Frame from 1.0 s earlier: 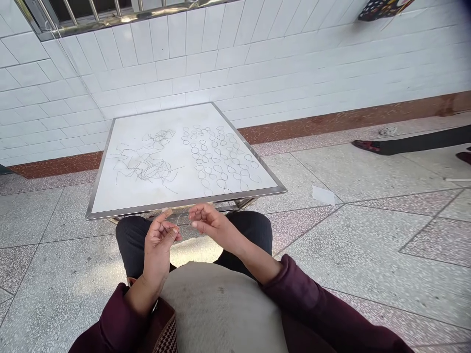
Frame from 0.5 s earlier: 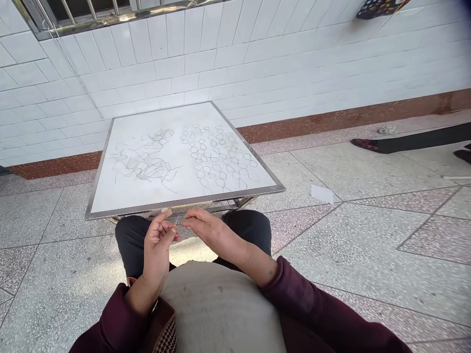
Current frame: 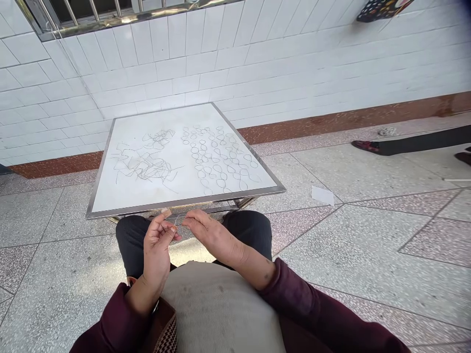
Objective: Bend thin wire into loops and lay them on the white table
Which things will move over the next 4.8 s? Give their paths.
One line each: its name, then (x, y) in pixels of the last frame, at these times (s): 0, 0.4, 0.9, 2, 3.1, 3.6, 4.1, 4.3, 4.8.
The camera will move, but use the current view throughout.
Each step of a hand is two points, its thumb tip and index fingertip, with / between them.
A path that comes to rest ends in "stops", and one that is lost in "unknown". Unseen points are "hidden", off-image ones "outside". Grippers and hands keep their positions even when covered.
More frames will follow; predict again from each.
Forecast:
thin wire loop: (177, 223) (177, 223) (177, 224) (179, 219) (182, 220) (183, 216) (188, 212) (191, 209) (193, 205)
left hand: (174, 225)/(168, 213) (174, 225)/(169, 214) (173, 225)/(168, 215) (174, 223)/(168, 213) (180, 224)/(178, 214) (179, 223)/(179, 215) (188, 226)/(181, 213) (185, 220)/(177, 209) (189, 210)/(182, 201)
right hand: (193, 227)/(180, 227) (195, 227)/(181, 227) (194, 227)/(181, 226) (185, 221)/(186, 216) (189, 212)/(182, 214) (188, 209)/(184, 214) (193, 203)/(188, 208) (195, 205)/(191, 209) (195, 213)/(195, 219)

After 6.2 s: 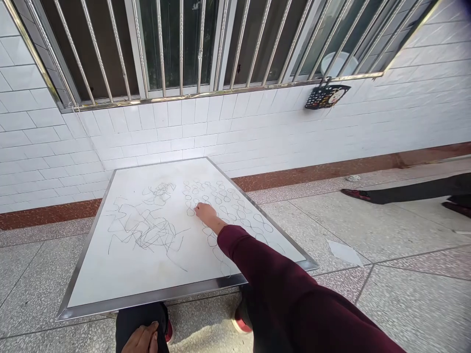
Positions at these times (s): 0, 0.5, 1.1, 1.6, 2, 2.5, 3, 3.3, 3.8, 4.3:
thin wire piece: (174, 263) (174, 263) (174, 263) (174, 263) (176, 262) (182, 273) (182, 271) (182, 275) (179, 285) (195, 326)
right hand: (194, 213)/(196, 211) (183, 248)/(179, 248) (241, 329)/(233, 331) (180, 270)/(178, 267) (184, 267)/(181, 269) (194, 276)/(193, 277) (199, 284)/(194, 280) (205, 285)/(200, 285) (210, 293)/(203, 287) (218, 325)/(209, 313)

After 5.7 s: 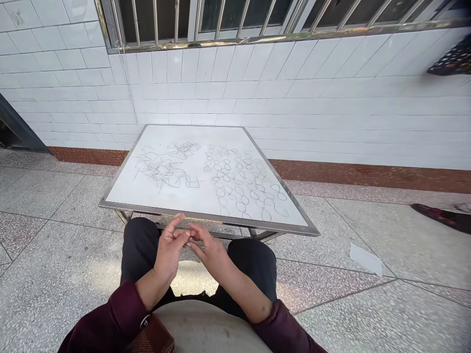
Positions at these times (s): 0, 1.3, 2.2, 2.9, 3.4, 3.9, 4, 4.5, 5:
thin wire piece: (188, 234) (196, 243) (198, 245) (202, 246) (201, 243) (197, 248) (198, 249) (202, 248) (208, 259)
left hand: (189, 230)/(183, 216) (194, 245)/(197, 228) (192, 245)/(192, 227) (197, 251)/(189, 218) (195, 246)/(171, 210) (191, 249)/(201, 244) (190, 250)/(203, 243) (192, 246)/(210, 234) (194, 248)/(216, 236)
right hand: (192, 242)/(187, 227) (202, 240)/(197, 245) (206, 239)/(202, 247) (207, 235)/(202, 243) (199, 240)/(194, 248) (196, 250)/(196, 260) (197, 249)/(197, 261) (203, 243)/(206, 247) (201, 243)/(199, 247)

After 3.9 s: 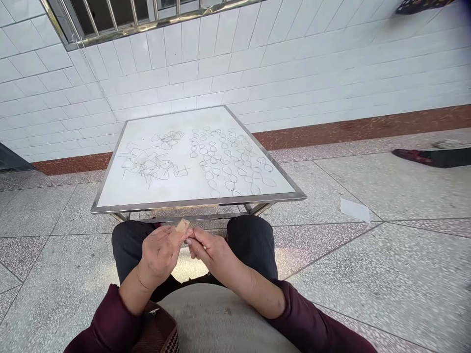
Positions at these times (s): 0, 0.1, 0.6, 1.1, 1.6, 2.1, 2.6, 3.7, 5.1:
thin wire piece: (188, 236) (188, 237) (192, 236) (199, 245) (196, 244) (196, 245) (197, 247) (198, 252) (192, 241)
left hand: (182, 238)/(190, 232) (181, 240)/(192, 231) (183, 236)/(195, 221) (186, 237)/(203, 222) (192, 248)/(212, 237) (193, 256)/(212, 249) (195, 263)/(215, 257) (194, 261)/(211, 253) (186, 238)/(175, 213)
right hand: (188, 239)/(189, 248) (188, 238)/(190, 249) (192, 230)/(197, 234) (192, 230)/(192, 234) (194, 231)/(195, 234) (194, 233)/(199, 239) (196, 236)/(194, 241) (198, 242)/(186, 240) (194, 234)/(196, 235)

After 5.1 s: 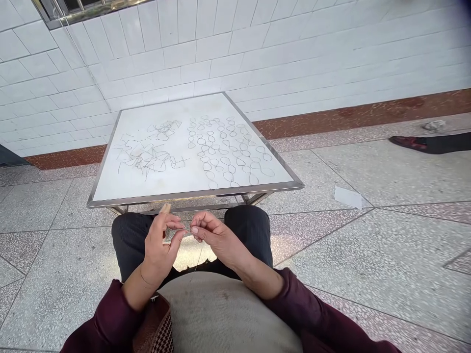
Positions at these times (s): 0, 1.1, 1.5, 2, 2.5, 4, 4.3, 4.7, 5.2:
thin wire piece: (189, 233) (190, 233) (191, 232) (189, 229) (181, 235) (184, 218) (195, 219) (190, 219) (186, 229)
left hand: (183, 230)/(171, 206) (185, 226)/(175, 207) (187, 226)/(179, 210) (181, 222)/(173, 209) (170, 217)/(163, 206) (178, 222)/(172, 206) (190, 237)/(185, 223) (180, 225)/(182, 218) (187, 229)/(194, 234)
right hand: (191, 226)/(193, 227) (193, 223)/(192, 226) (195, 224)/(193, 226) (197, 224)/(192, 221) (190, 245)/(183, 245) (189, 217)/(190, 219) (196, 209)/(196, 209) (195, 210)/(195, 211) (188, 225)/(189, 229)

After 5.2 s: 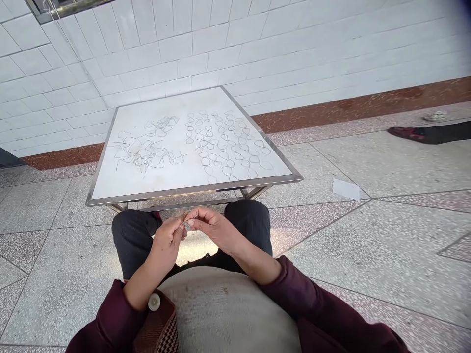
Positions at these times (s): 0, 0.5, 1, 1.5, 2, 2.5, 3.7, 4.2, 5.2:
left hand: (187, 224)/(193, 229) (184, 229)/(188, 240) (184, 232)/(189, 243) (188, 224)/(189, 210) (191, 229)/(186, 207) (194, 230)/(183, 206) (189, 226)/(179, 205) (191, 231)/(184, 208) (191, 232)/(186, 208)
right hand: (187, 220)/(188, 224) (187, 224)/(189, 228) (187, 228)/(190, 229) (187, 228)/(190, 231) (188, 223)/(185, 226) (191, 222)/(190, 226) (192, 219)/(188, 222) (200, 224)/(192, 231) (192, 219)/(188, 224)

